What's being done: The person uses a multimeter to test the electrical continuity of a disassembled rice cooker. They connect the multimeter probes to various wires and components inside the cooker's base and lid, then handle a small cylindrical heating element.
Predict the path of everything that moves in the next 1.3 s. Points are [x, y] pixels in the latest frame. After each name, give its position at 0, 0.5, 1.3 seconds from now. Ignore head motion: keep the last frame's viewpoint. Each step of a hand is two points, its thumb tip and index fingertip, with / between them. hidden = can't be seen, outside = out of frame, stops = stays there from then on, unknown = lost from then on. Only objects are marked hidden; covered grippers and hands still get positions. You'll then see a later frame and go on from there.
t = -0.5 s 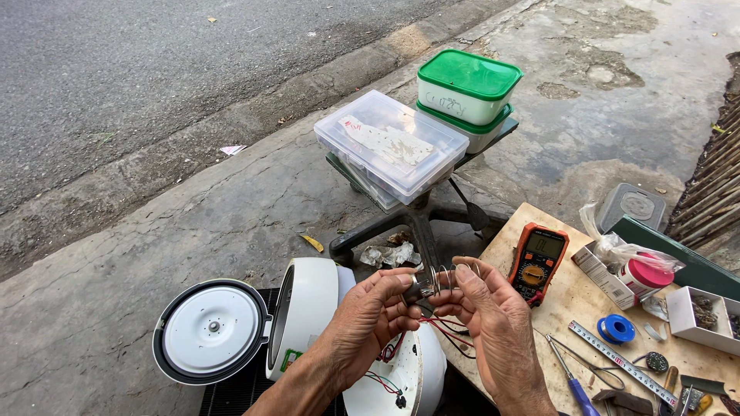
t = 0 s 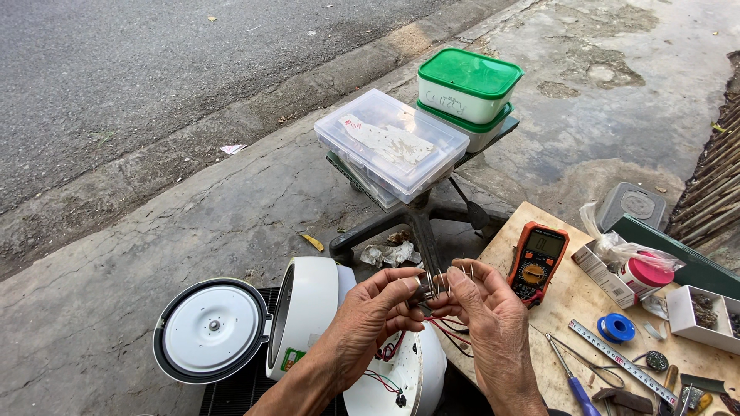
right hand: [454, 282]/[454, 270] [451, 285]/[450, 277] [438, 288]/[438, 279]

